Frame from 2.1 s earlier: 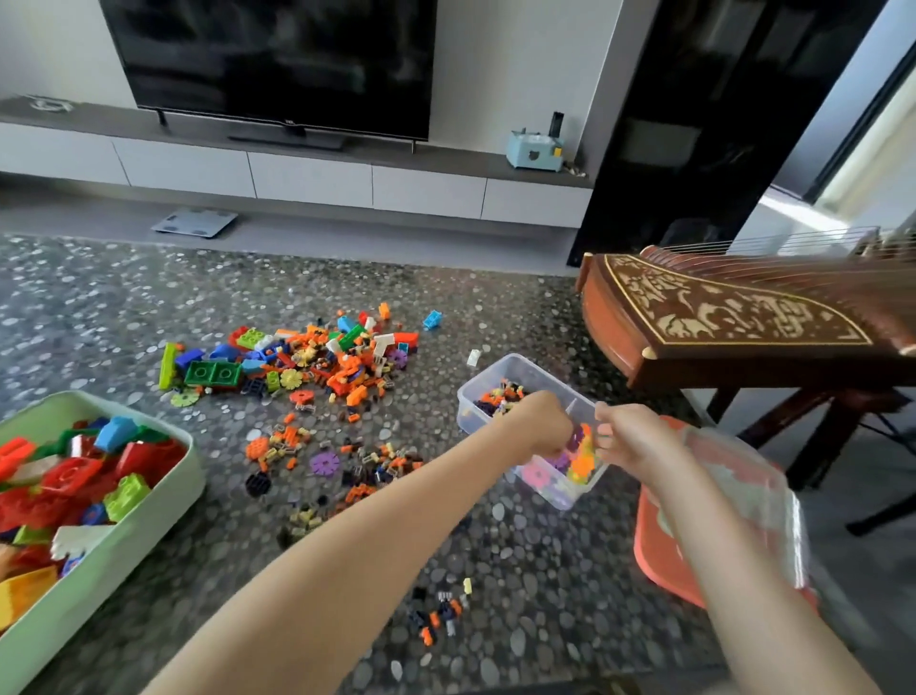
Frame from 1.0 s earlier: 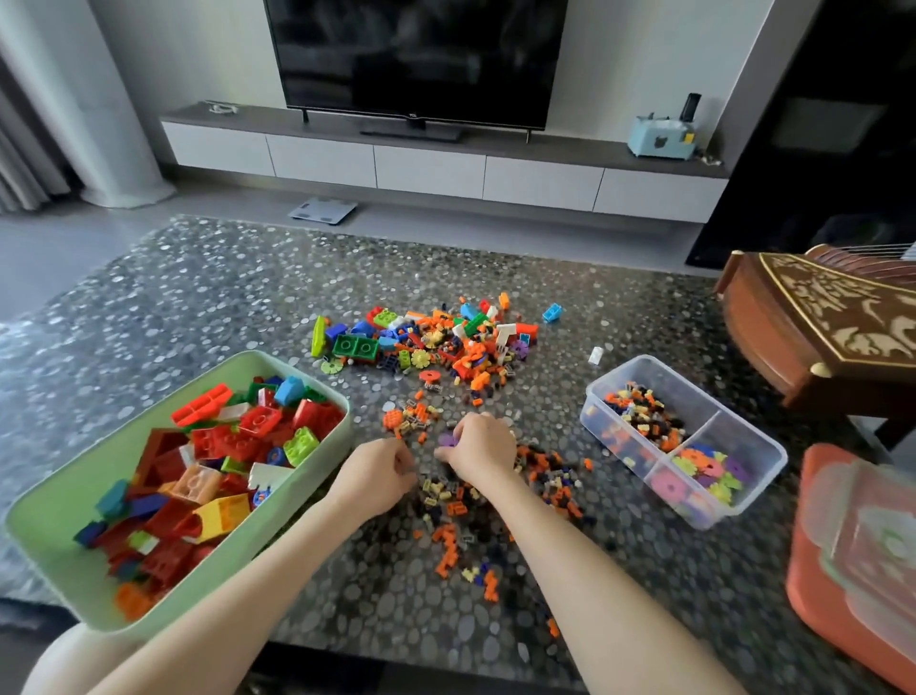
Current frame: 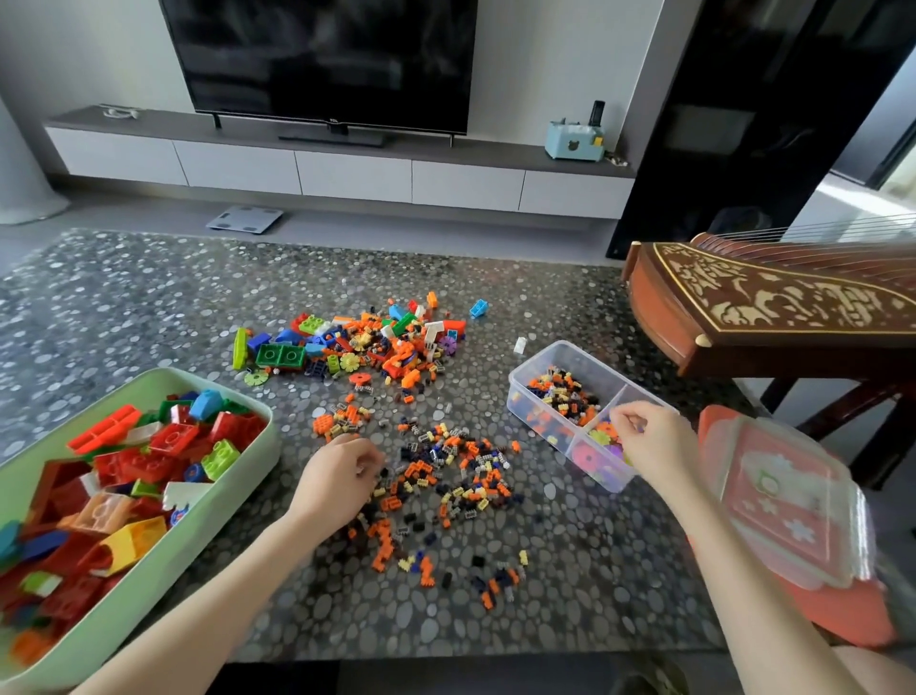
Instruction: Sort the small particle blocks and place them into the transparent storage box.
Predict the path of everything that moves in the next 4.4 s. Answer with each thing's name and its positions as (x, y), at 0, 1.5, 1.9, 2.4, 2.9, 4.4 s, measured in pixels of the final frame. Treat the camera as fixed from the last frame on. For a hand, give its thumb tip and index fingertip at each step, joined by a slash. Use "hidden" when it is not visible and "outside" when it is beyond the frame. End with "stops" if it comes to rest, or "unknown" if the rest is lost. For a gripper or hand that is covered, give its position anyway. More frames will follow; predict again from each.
bunch of small orange, black and cream blocks: (451, 476) (451, 476) (451, 476) (451, 476) (420, 465) (445, 497)
left hand: (371, 457)/(383, 456) (399, 444)/(403, 421) (398, 448)/(403, 425) (396, 451)/(402, 432) (393, 453)/(401, 434) (438, 558)/(429, 466)
right hand: (620, 417)/(615, 425) (519, 383)/(508, 403) (554, 366)/(554, 381) (524, 381)/(524, 399) (421, 468)/(432, 450) (448, 548)/(485, 452)

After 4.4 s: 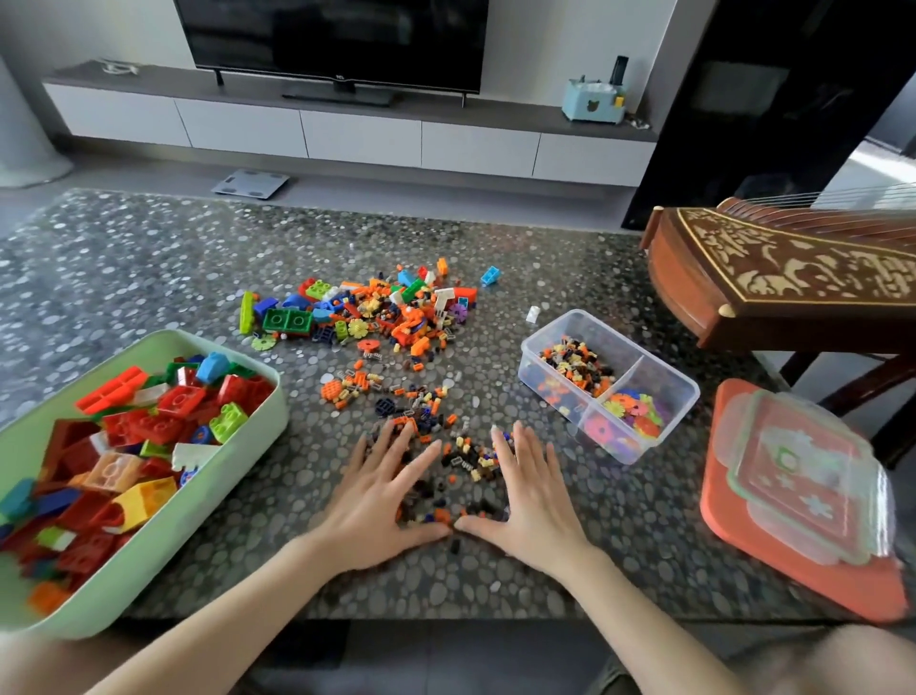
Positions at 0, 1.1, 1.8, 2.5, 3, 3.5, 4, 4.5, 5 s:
bunch of small orange, black and cream blocks: (455, 466) (426, 418) (481, 443) (481, 443) (481, 443) (481, 443) (437, 424) (441, 409) (439, 414)
left hand: (448, 525)/(440, 435) (421, 457)/(413, 439) (436, 411)/(423, 409) (573, 314)/(583, 316) (561, 302)/(560, 314) (386, 399)/(367, 372) (439, 464)/(426, 431) (426, 410)/(410, 423) (401, 353)/(411, 379)
right hand: (459, 517)/(497, 423) (448, 450)/(456, 443) (578, 328)/(570, 356) (633, 329)/(618, 334) (616, 349)/(592, 362) (467, 441)/(509, 391) (444, 455)/(452, 441) (463, 416)/(476, 435) (609, 322)/(601, 331)

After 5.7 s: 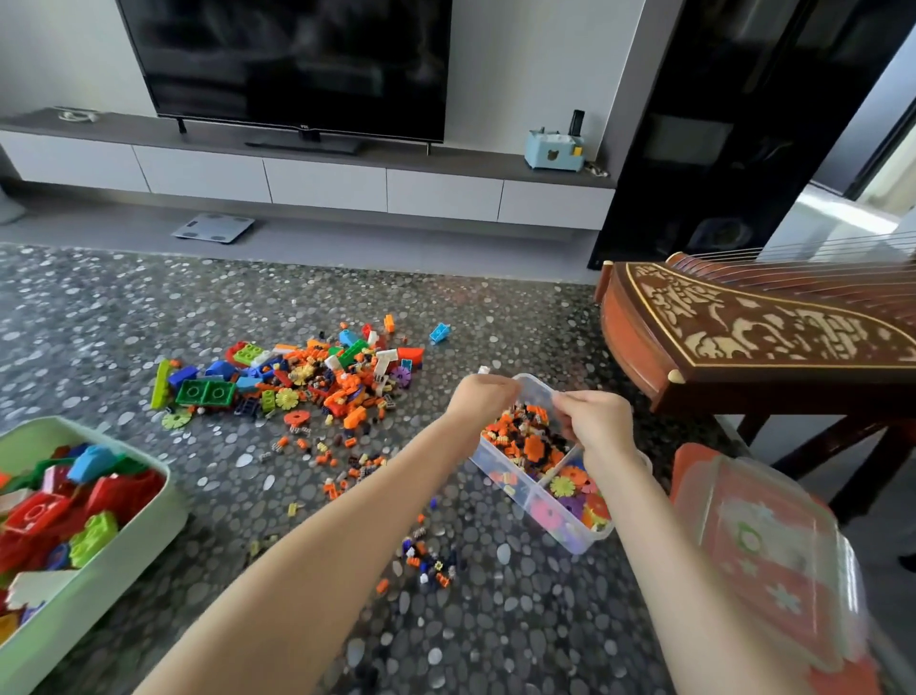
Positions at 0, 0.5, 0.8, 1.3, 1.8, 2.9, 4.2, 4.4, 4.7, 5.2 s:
bunch of small orange, black and cream blocks: (418, 552) (418, 552) (359, 493) (360, 519) (351, 565) (351, 565) (263, 557) (257, 564) (257, 562) (287, 538)
left hand: (502, 395)/(517, 388) (339, 554)/(312, 485) (371, 494)/(364, 441) (370, 498)/(360, 505) (329, 444)/(333, 475) (435, 392)/(450, 405) (274, 500)/(285, 488) (282, 501)/(292, 494) (280, 502)/(290, 496) (298, 510)/(304, 502)
right hand: (550, 392)/(545, 402) (376, 586)/(438, 490) (356, 498)/(371, 444) (376, 521)/(393, 530) (440, 461)/(443, 495) (515, 448)/(497, 450) (319, 543)/(349, 523) (327, 518)/(343, 492) (354, 517)/(361, 487) (370, 512)/(369, 491)

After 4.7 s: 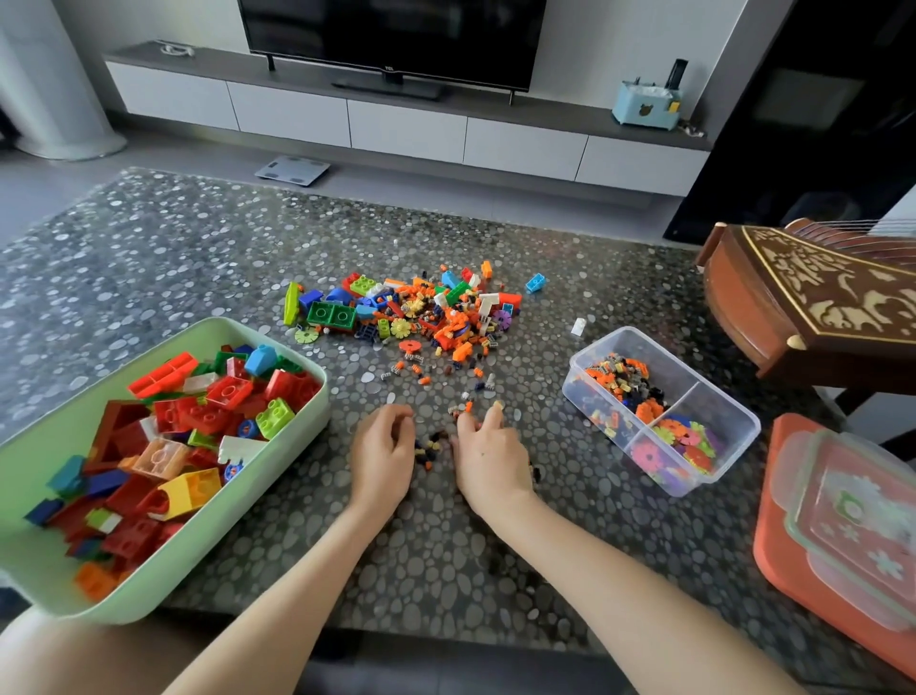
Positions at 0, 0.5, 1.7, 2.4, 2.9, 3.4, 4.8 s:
bunch of small orange, black and cream blocks: (431, 449) (443, 437) (552, 465) (532, 454) (519, 456) (519, 456) (506, 441)
left hand: (408, 415)/(415, 412) (420, 426)/(423, 420) (568, 494)/(560, 468) (510, 405)/(515, 420) (569, 346)/(579, 350) (614, 348)/(616, 353) (494, 451)/(483, 434)
right hand: (466, 438)/(471, 414) (480, 436)/(479, 419) (644, 336)/(627, 351) (547, 495)/(554, 474) (668, 359)/(659, 381) (661, 371)/(655, 399) (502, 450)/(516, 444)

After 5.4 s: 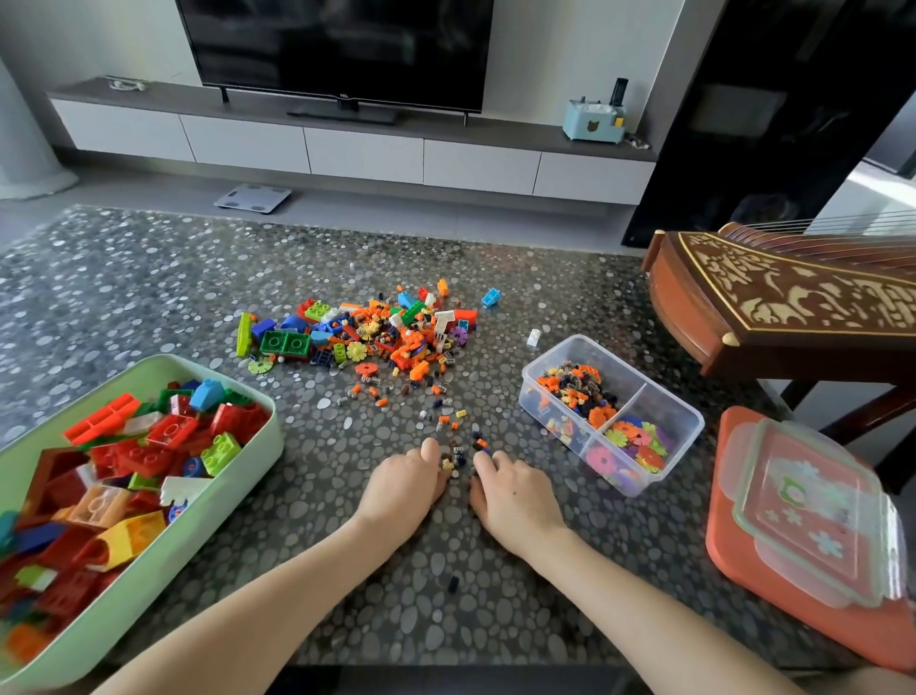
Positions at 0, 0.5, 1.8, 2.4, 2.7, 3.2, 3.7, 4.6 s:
bunch of small orange, black and cream blocks: (457, 459) (456, 455) (468, 448) (431, 479) (464, 474) (443, 476) (450, 474) (558, 407)
left hand: (447, 460)/(427, 456) (430, 429)/(417, 441) (460, 457)/(462, 432) (388, 395)/(383, 373) (428, 468)/(445, 449) (460, 510)/(417, 457) (427, 473)/(431, 456) (448, 417)/(457, 434)
right hand: (479, 491)/(483, 466) (494, 453)/(509, 481) (496, 438)/(519, 417) (440, 455)/(422, 440) (497, 470)/(474, 456) (439, 475)/(460, 426) (468, 473)/(468, 461) (554, 386)/(559, 402)

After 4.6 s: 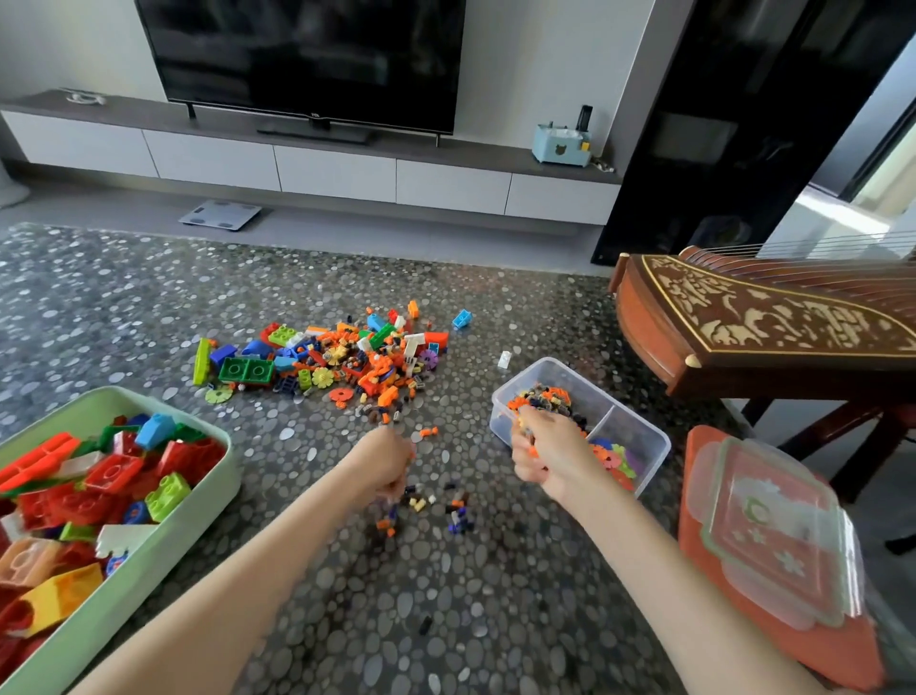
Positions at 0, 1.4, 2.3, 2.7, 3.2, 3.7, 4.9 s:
bunch of small orange, black and cream blocks: (527, 434) (545, 413) stops
left hand: (415, 447)/(425, 465) (435, 493)/(429, 453) (514, 374)/(514, 395) (492, 382)/(496, 397) (457, 468)/(446, 459) (418, 525)/(409, 536) (498, 427)/(494, 441)
right hand: (522, 413)/(527, 430) (459, 516)/(459, 492) (569, 398)/(558, 404) (560, 389)/(561, 412) (498, 506)/(503, 492) (500, 505)/(504, 511) (567, 432)/(574, 442)

